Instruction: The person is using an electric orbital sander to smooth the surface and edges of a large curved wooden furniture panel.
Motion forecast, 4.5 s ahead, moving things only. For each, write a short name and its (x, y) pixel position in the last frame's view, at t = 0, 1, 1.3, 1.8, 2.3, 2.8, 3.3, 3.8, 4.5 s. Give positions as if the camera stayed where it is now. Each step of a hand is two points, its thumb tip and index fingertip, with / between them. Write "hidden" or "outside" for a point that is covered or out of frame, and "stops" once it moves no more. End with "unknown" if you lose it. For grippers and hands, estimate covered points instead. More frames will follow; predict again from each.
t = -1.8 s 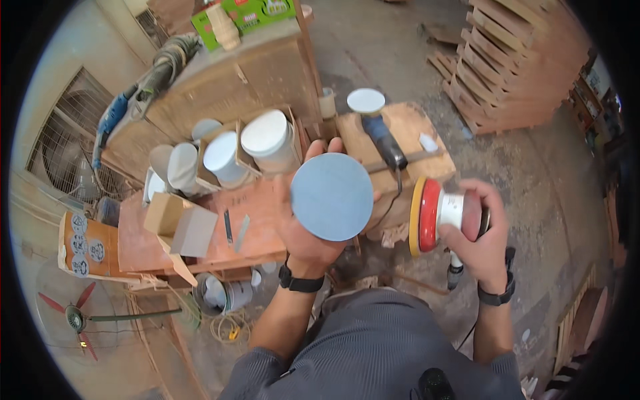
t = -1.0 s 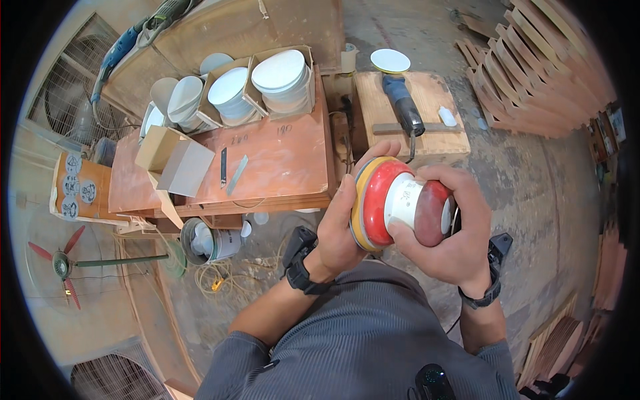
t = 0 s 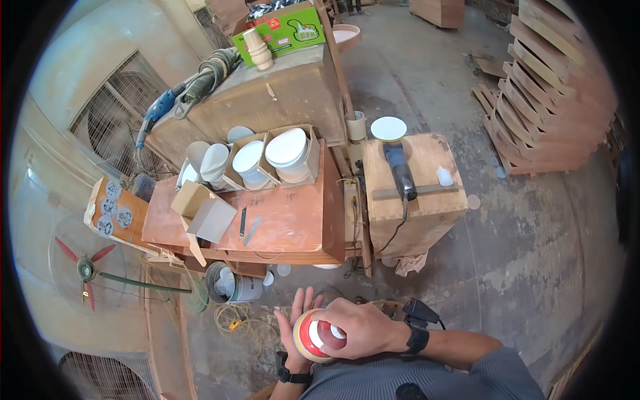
red and white orbital sander: (320, 335) (440, 343) (456, 350) (489, 368) (524, 370) (534, 360) (532, 369) (531, 371) outside
left hand: (273, 311)/(303, 290) (443, 395)/(444, 391) (464, 391)/(465, 386) (497, 394)/(497, 388) (548, 389)/(548, 383) (558, 376)/(549, 372) (570, 317)/(563, 314) (564, 334)/(560, 342) outside
right hand: (325, 345)/(315, 318) (446, 346)/(429, 330) (464, 351)/(446, 340) (496, 367)/(479, 363) (530, 366)/(518, 367) (539, 356)/(527, 358) (537, 365)/(524, 370) (535, 370)/(524, 369) outside

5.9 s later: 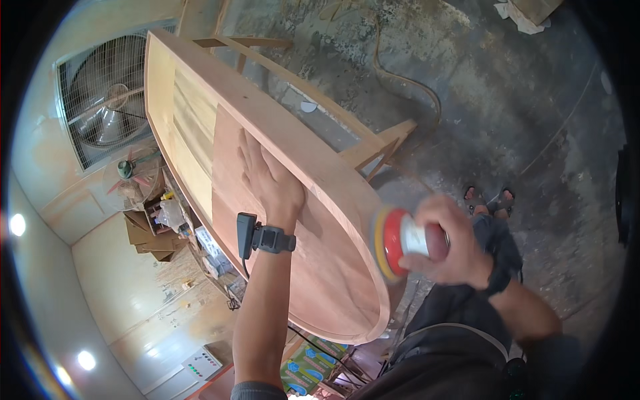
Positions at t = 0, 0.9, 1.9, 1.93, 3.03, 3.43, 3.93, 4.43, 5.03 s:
red and white orbital sander: (411, 241) (315, 126) (422, 273) (422, 274) (338, 152) (392, 197) (413, 232) (407, 220) (418, 294)
right hand: (396, 260)/(413, 219) (301, 130)/(316, 104) (404, 292)/(423, 242) (408, 304)/(428, 256) (326, 162)/(345, 125) (379, 208)/(397, 169) (402, 244)/(423, 210) (399, 226)/(416, 198) (409, 302)/(432, 280)

